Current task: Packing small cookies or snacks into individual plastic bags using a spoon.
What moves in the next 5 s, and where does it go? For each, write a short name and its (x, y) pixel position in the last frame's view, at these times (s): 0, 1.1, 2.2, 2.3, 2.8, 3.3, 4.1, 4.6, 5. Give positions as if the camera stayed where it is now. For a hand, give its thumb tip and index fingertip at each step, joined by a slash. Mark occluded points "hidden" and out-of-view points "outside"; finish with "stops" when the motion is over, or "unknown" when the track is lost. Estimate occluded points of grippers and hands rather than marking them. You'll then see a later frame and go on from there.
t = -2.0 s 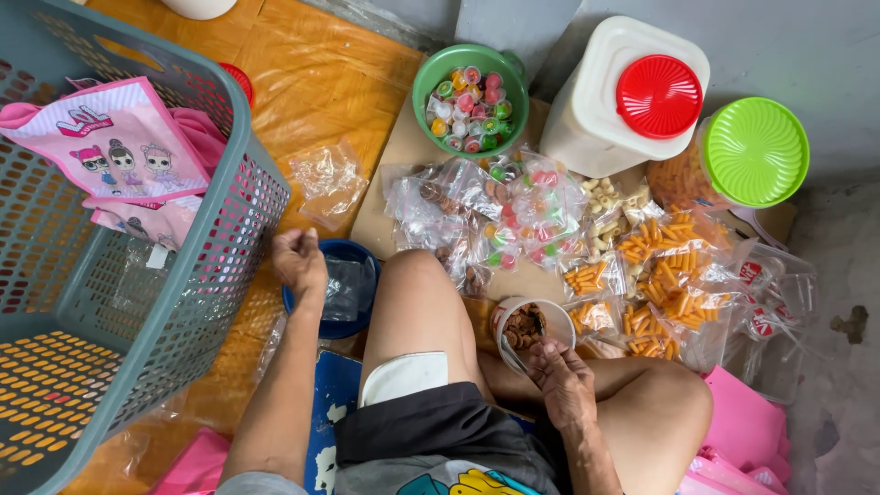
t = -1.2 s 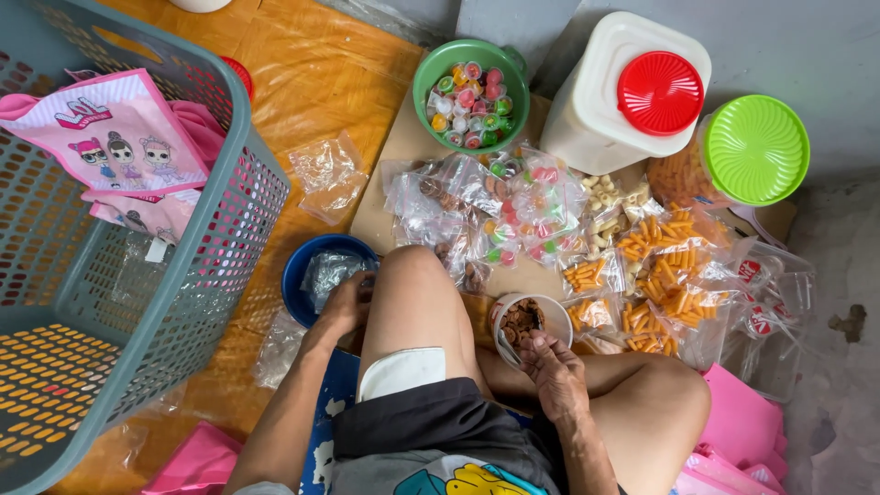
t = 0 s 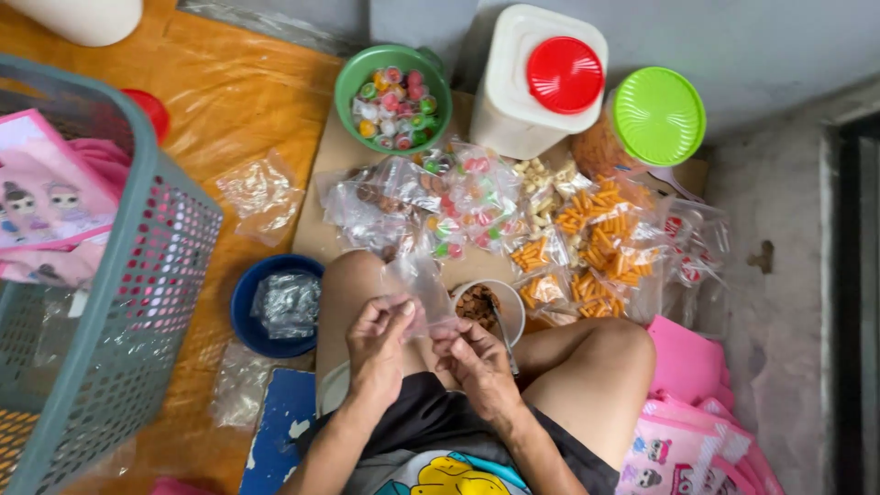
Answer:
metal tongs: (506, 344) (507, 324) (534, 334) (540, 337) (512, 316) (503, 341) (517, 339) (523, 318) (519, 319)
small clear plastic bag: (417, 286) (444, 287) (439, 278) (438, 279) (452, 286) (439, 281) (439, 280) (447, 283) (454, 282)
left hand: (409, 315)/(405, 302) (468, 282)/(454, 281) (460, 273)/(452, 279) (460, 274)/(451, 279) (477, 276)/(474, 284) (464, 270)/(462, 275) (462, 269)/(464, 275) (470, 276)/(464, 280) (484, 287)/(477, 282)
right hand: (455, 344)/(440, 327) (502, 350)/(511, 341) (555, 370)/(549, 347) (561, 377)/(557, 351) (532, 352)/(528, 326) (531, 354)/(536, 356) (532, 364)/(532, 349) (545, 354)/(546, 342) (536, 348)/(534, 345)

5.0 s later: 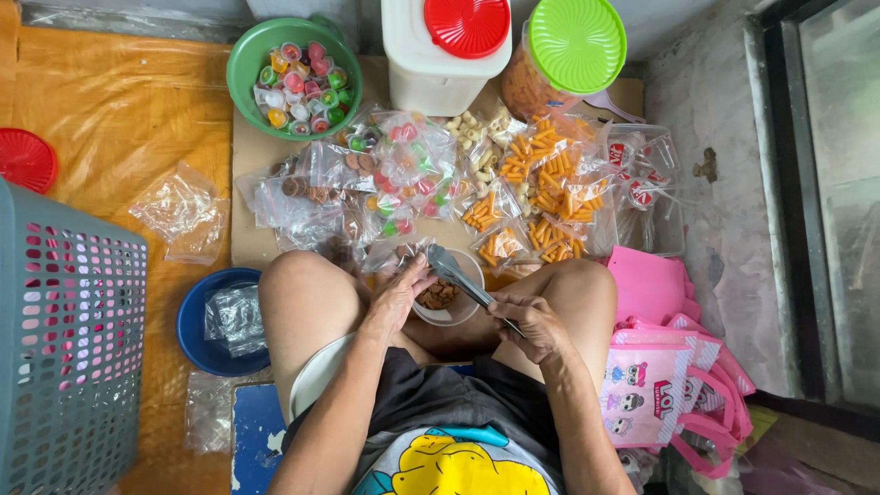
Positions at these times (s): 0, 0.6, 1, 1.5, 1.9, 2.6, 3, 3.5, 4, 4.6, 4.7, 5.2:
metal tongs: (465, 282) (462, 288) (433, 300) (445, 299) (439, 303) (461, 293) (464, 293) (464, 293) (458, 285) (454, 282) (456, 281) (462, 295)
left hand: (425, 257)/(420, 252) (382, 241)/(420, 233) (380, 247)/(388, 232) (380, 243)/(383, 230) (369, 239)/(385, 225) (369, 238)/(378, 236) (370, 237)/(379, 239) stops
right hand: (489, 306)/(488, 303) (467, 313)/(470, 292) (448, 326)/(451, 306) (465, 334)/(468, 301) (469, 339)/(474, 315) (485, 316)/(481, 303) (490, 314)/(482, 303) (490, 313)/(488, 302) (484, 290)/(485, 287) (469, 266)/(472, 261) (475, 267)/(476, 262) (502, 322)/(492, 299)

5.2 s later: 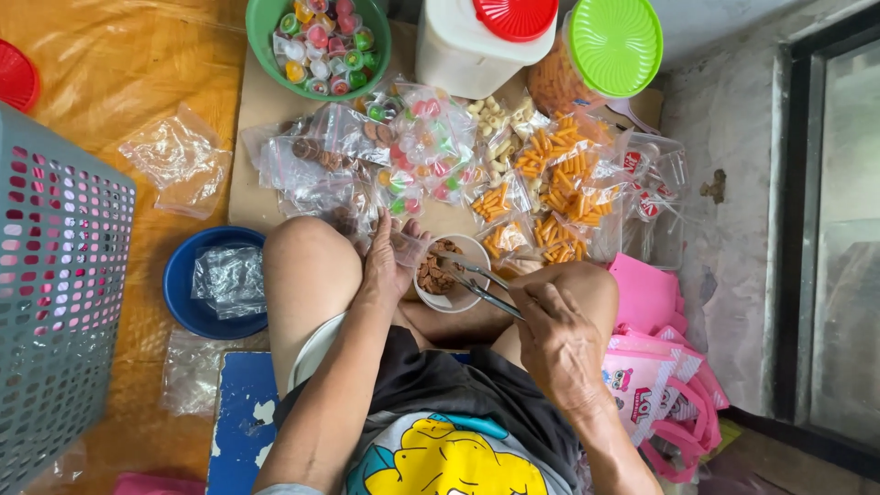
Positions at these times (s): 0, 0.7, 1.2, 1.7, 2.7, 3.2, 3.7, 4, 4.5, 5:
metal tongs: (483, 285) (467, 276) (472, 273) (463, 284) (465, 289) (456, 291) (464, 279) (457, 274) (472, 282) (469, 283)
left hand: (379, 209)/(393, 220) (379, 208)/(393, 221) (378, 209)/(392, 222) (379, 214)/(393, 213) (359, 209)/(391, 199) (364, 206)/(392, 202) (365, 207)/(391, 204) stops
right hand: (519, 317)/(513, 293) (492, 294)/(484, 283) (501, 301)/(491, 281) (498, 314)/(486, 285) (491, 309)/(484, 298) (479, 302)/(476, 295) (487, 308)/(484, 290) (478, 299)/(476, 283) (499, 308)/(488, 294) (492, 299)/(485, 294)

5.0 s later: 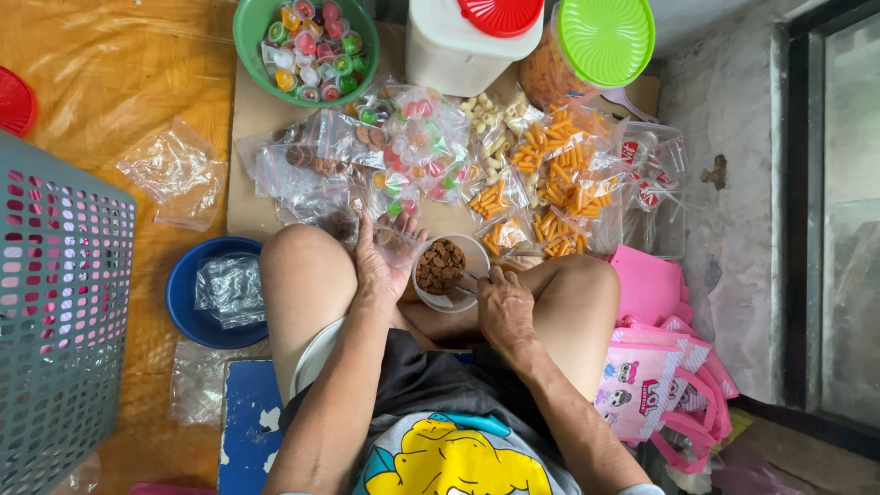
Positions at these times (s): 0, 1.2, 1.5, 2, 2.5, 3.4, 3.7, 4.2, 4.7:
metal tongs: (467, 282) (470, 286) (462, 281) (456, 305) stops
small clear plastic bag: (395, 245) (396, 249) (401, 252) (433, 269) (484, 305) (464, 303) (459, 305) (467, 306) (466, 313)
left hand: (358, 212)/(382, 214) (364, 215)/(385, 210) (372, 219)/(389, 206) (400, 231)/(409, 207) (448, 293)/(464, 260) (456, 298)/(443, 278) (456, 300)/(440, 278) (454, 303)/(434, 284) (455, 316)/(442, 299)
right hand: (492, 297)/(485, 292) (484, 315)/(490, 291) (478, 302)/(479, 289) (456, 288)/(453, 285) (489, 304)/(492, 301) (464, 296)/(476, 284) (462, 298)/(475, 286) (471, 301)/(491, 293) (463, 320)/(469, 309)

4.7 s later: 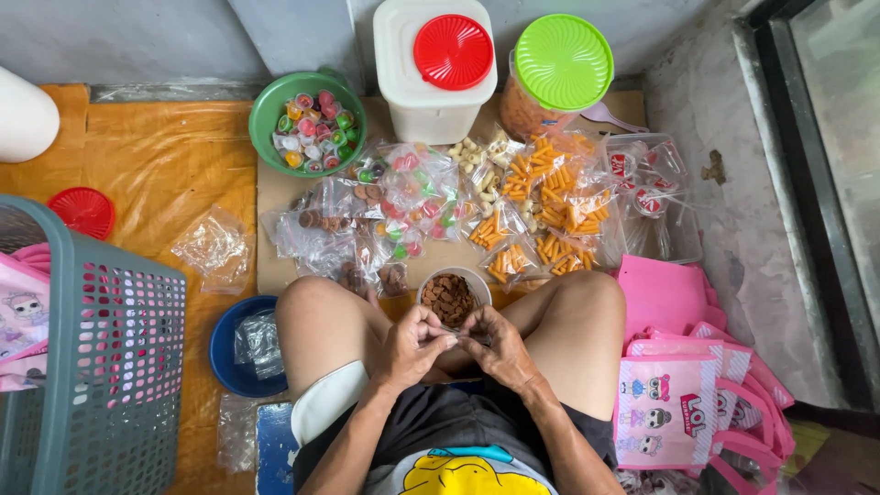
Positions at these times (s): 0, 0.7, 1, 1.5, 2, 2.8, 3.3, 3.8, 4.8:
small clear plastic bag: (455, 336) (448, 332) (450, 326) (455, 324) (450, 328) (325, 244) stops
small clear plastic bag: hidden hidden hidden hidden hidden hidden (267, 328) (237, 334) (389, 259)
left hand: (451, 340)/(437, 326) (437, 327)/(418, 317) (434, 318)/(426, 305) (444, 320)/(442, 321) (446, 324)/(441, 312) (241, 263)/(233, 258) (272, 336)/(234, 338) (241, 343)/(207, 338) (401, 249)/(392, 252)
right hand: (458, 343)/(463, 332) (458, 329)/(480, 327) (464, 318)/(479, 312) (462, 315)/(475, 314) (458, 322)/(467, 315) (492, 297)/(494, 292) (480, 295)/(482, 290) (475, 295)/(480, 290) (453, 337)/(468, 313)

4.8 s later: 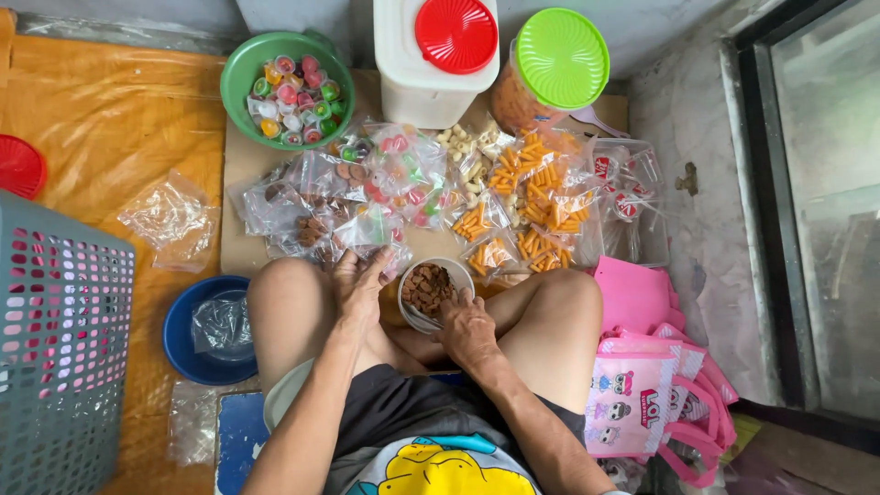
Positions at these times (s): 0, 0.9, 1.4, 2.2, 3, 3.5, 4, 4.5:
metal tongs: (437, 316) (446, 302) (438, 293) (431, 282) (459, 308) (454, 297) (433, 292) (456, 309)
left hand: (391, 247)/(380, 250) (384, 239)/(378, 247) (385, 241)/(375, 247) (402, 246)/(395, 256) (376, 235)/(380, 242) (377, 236)/(383, 245) (362, 232)/(384, 251) (367, 233)/(385, 249)
right hand: (432, 338)/(449, 314) (462, 325)/(468, 305) (453, 318)/(451, 305) (455, 315)/(445, 295) (484, 334)/(484, 317) (471, 314)/(469, 309) (465, 326)/(454, 307) (481, 326)/(474, 312)

